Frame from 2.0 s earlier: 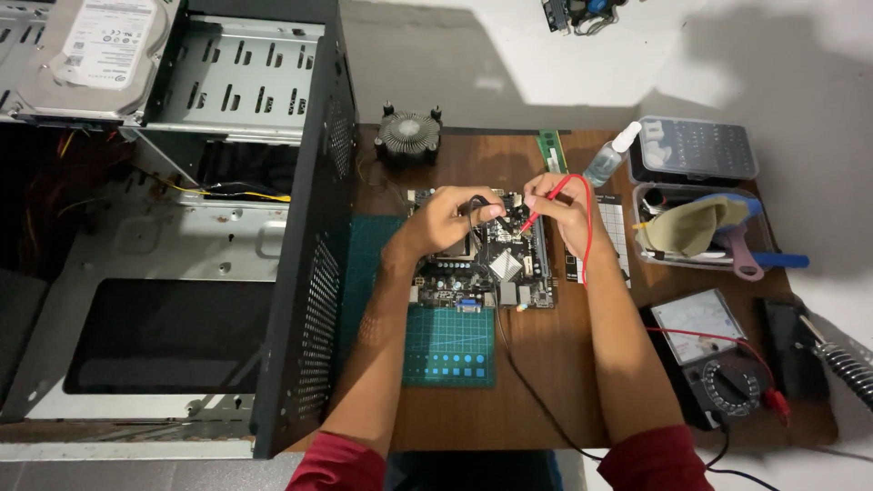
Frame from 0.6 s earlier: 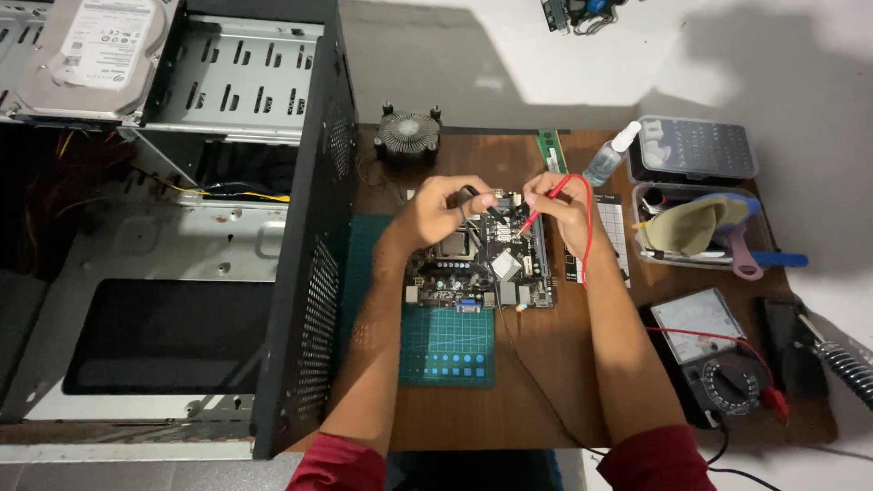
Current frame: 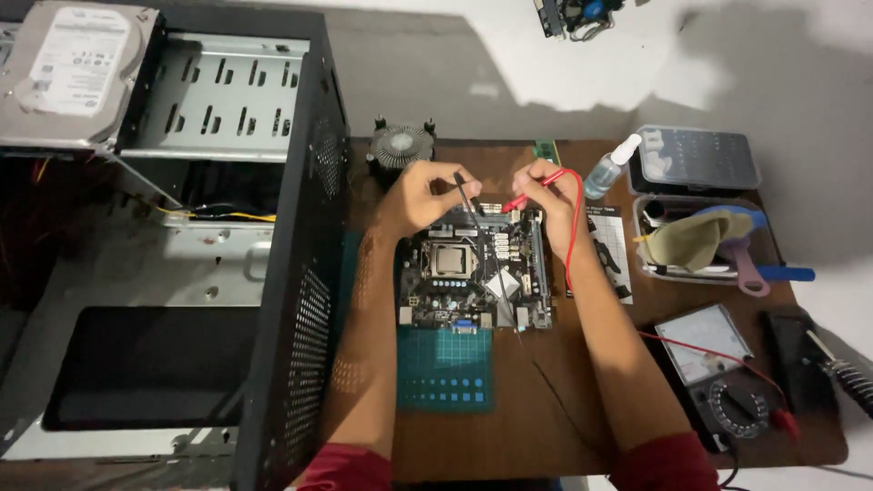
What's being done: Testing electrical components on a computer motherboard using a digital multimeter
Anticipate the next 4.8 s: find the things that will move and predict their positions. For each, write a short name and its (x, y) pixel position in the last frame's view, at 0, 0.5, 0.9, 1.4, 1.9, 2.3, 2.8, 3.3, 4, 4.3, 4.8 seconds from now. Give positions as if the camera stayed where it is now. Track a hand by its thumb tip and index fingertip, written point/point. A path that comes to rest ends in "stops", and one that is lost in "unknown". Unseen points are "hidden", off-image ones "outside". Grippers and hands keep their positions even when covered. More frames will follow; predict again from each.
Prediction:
red multimeter probe: (520, 200) (516, 196) (509, 211) (508, 213) stops
black multimeter probe: (465, 195) (459, 197) (458, 193) (463, 205) (469, 209) (468, 212) stops
left hand: (483, 183)/(478, 199) (468, 194)/(465, 207) (468, 185)/(470, 197) (469, 205)/(471, 205) (480, 214)/(472, 214) (480, 214)/(471, 219) (483, 225)/(481, 214) stops
right hand: (518, 175)/(527, 194) (519, 172)/(516, 192) (504, 191)/(510, 205) (509, 185)/(504, 211) (504, 188)/(503, 221) (504, 189)/(503, 223) (498, 190)/(499, 225) stops

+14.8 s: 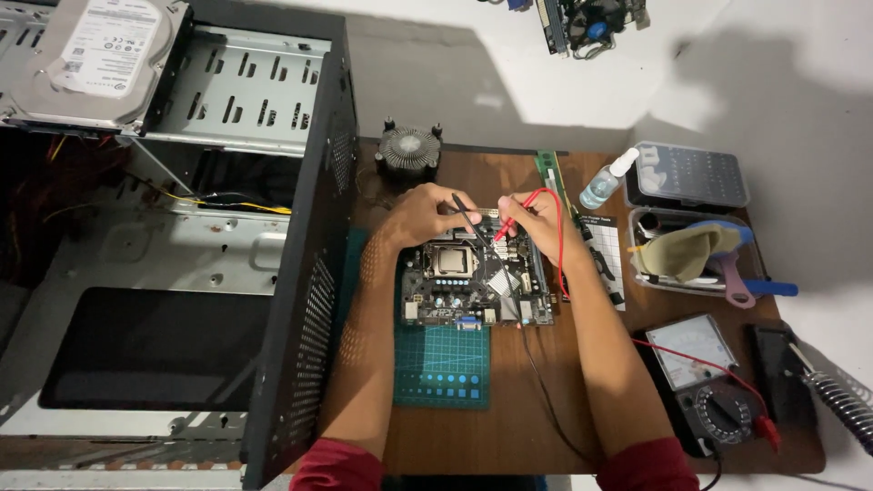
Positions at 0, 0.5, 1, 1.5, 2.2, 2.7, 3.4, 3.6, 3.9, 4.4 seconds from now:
red multimeter probe: (507, 225) (507, 225) (506, 228) (506, 227) (506, 225) (505, 225) (523, 222) (503, 224) (489, 218) (505, 251)
black multimeter probe: (465, 213) (464, 214) (465, 214) (465, 214) (463, 212) (463, 212) (455, 208) (450, 210) (449, 204) (454, 224)
left hand: (482, 219)/(478, 221) (482, 220)/(478, 221) (482, 221)/(479, 221) (480, 218)/(478, 222) (480, 215)/(479, 219) (481, 218)/(480, 218) (472, 217)/(470, 215) (467, 222)/(464, 217) (461, 205)/(443, 222) (478, 243)/(475, 234)
right hand: (500, 199)/(500, 225) (500, 199)/(503, 227) (498, 200)/(502, 229) (498, 198)/(502, 228) (499, 196)/(498, 223) (500, 196)/(500, 223) (525, 207)/(524, 214) (506, 213)/(505, 216) (489, 205)/(489, 212) (499, 233)/(507, 249)

